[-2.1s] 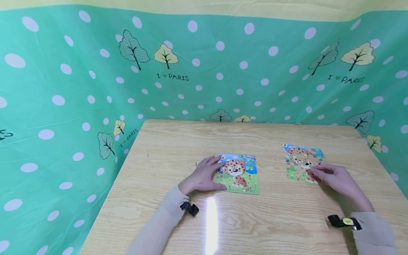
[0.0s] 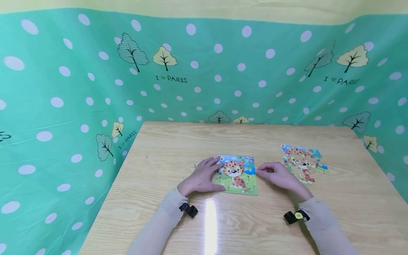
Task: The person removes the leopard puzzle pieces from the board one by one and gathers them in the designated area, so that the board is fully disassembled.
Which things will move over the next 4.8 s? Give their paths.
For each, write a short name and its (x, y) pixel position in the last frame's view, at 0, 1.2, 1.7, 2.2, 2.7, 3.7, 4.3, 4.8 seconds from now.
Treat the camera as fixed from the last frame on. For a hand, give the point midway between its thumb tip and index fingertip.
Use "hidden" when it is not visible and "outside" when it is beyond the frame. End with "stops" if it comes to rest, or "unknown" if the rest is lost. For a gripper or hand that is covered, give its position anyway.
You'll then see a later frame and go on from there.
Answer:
green corner puzzle piece: (250, 186) (250, 186) (250, 185) (249, 185) (248, 184) (264, 179) (279, 176) (295, 175)
right hand: (255, 173) (244, 183) (246, 178) (247, 178) (247, 177) (263, 170) (278, 166) (294, 165)

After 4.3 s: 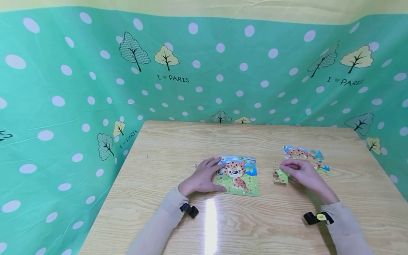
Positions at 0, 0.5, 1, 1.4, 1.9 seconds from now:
green corner puzzle piece: (280, 177) (297, 176) (309, 179) (323, 182) (329, 186)
right hand: (280, 167) (296, 166) (306, 168) (320, 172) (329, 174)

